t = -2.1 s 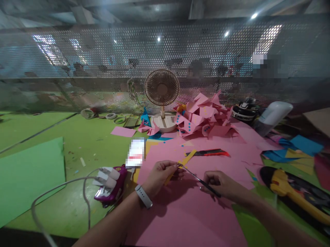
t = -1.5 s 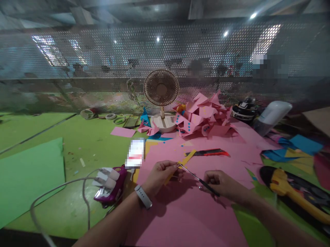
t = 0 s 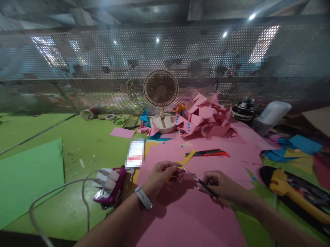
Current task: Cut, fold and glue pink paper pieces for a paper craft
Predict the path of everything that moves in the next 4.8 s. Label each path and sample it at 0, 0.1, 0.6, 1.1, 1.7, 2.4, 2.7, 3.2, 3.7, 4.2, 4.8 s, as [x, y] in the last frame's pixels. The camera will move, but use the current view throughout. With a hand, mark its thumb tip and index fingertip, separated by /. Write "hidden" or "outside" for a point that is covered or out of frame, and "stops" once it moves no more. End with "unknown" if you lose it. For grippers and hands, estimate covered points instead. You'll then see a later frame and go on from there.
short yellow paper strip: [172, 174] [172, 174] [173, 173] [172, 172] [172, 173] [173, 175] [173, 174] [174, 171] [176, 165] stops

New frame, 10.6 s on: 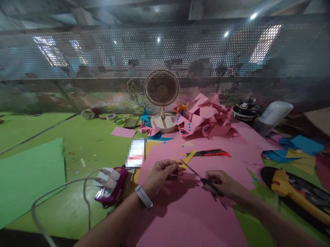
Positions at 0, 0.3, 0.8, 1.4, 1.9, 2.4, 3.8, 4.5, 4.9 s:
black-handled scissors: [202, 178] [203, 181] [202, 182] [202, 179] [202, 177] [203, 181] [203, 179] [248, 153] [236, 153]
left hand: [179, 164]/[182, 167] [179, 166]/[183, 168] [179, 166]/[182, 169] [179, 165]/[181, 168] [178, 164]/[180, 166] [180, 166]/[182, 169] [180, 166]/[181, 169] [208, 181]/[204, 184] [223, 165]/[221, 163]
right hand: [201, 186]/[208, 189] [200, 188]/[207, 190] [200, 192]/[208, 190] [200, 188]/[209, 187] [200, 186]/[209, 187] [200, 190]/[208, 190] [202, 187]/[209, 186] [240, 155]/[235, 155] [235, 154]/[239, 160]

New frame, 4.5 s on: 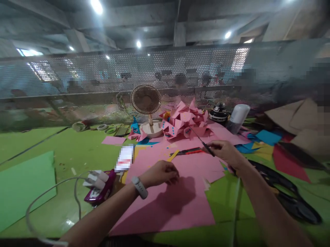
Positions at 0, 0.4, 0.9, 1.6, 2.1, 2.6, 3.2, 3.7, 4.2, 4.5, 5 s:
long yellow paper strip: [173, 156] [173, 156] [173, 161] [175, 164] [173, 161] [169, 162] [174, 149] stops
left hand: [181, 173]/[179, 176] [196, 160]/[196, 159] [166, 165]/[166, 167] [160, 167]/[160, 169] [161, 168]/[162, 168] [159, 165]/[159, 165] [162, 189]/[160, 169] [165, 202]/[161, 173] [164, 206]/[164, 184] [164, 206]/[164, 185] [164, 233]/[167, 186]
right hand: [204, 150]/[204, 150] [208, 151]/[212, 155] [207, 151]/[209, 156] [192, 164]/[193, 164] [179, 163]/[177, 160] [176, 161]/[173, 160] [178, 160]/[175, 155] [163, 174]/[159, 159] [156, 175]/[151, 162] [148, 179]/[144, 167] [190, 224]/[172, 184]

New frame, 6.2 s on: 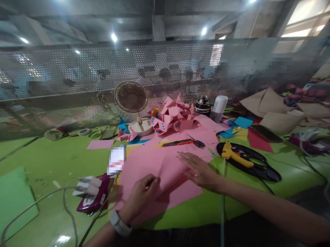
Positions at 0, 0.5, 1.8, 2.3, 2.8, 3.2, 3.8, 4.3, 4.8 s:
large pink paper sheet: [160, 181] [160, 181] [158, 169] stops
left hand: [159, 179]/[158, 188] [164, 176]/[165, 169] [172, 196]/[173, 169] [171, 196]/[173, 171] [169, 192]/[171, 169] unknown
right hand: [185, 170]/[179, 154] [181, 159]/[183, 162] [180, 185]/[172, 167] [182, 187]/[173, 166] unknown

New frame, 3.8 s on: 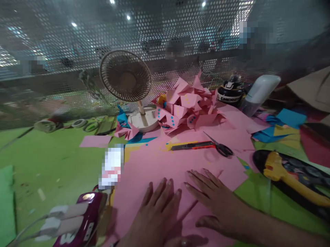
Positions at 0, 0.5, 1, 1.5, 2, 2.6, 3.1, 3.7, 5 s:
left hand: [185, 243]/[184, 194] [182, 239]/[183, 197] [171, 217]/[182, 197] [173, 220]/[181, 198] [176, 222]/[182, 198] [167, 215]/[177, 192] [167, 215]/[178, 192] [167, 217]/[177, 193] outside/[197, 210]

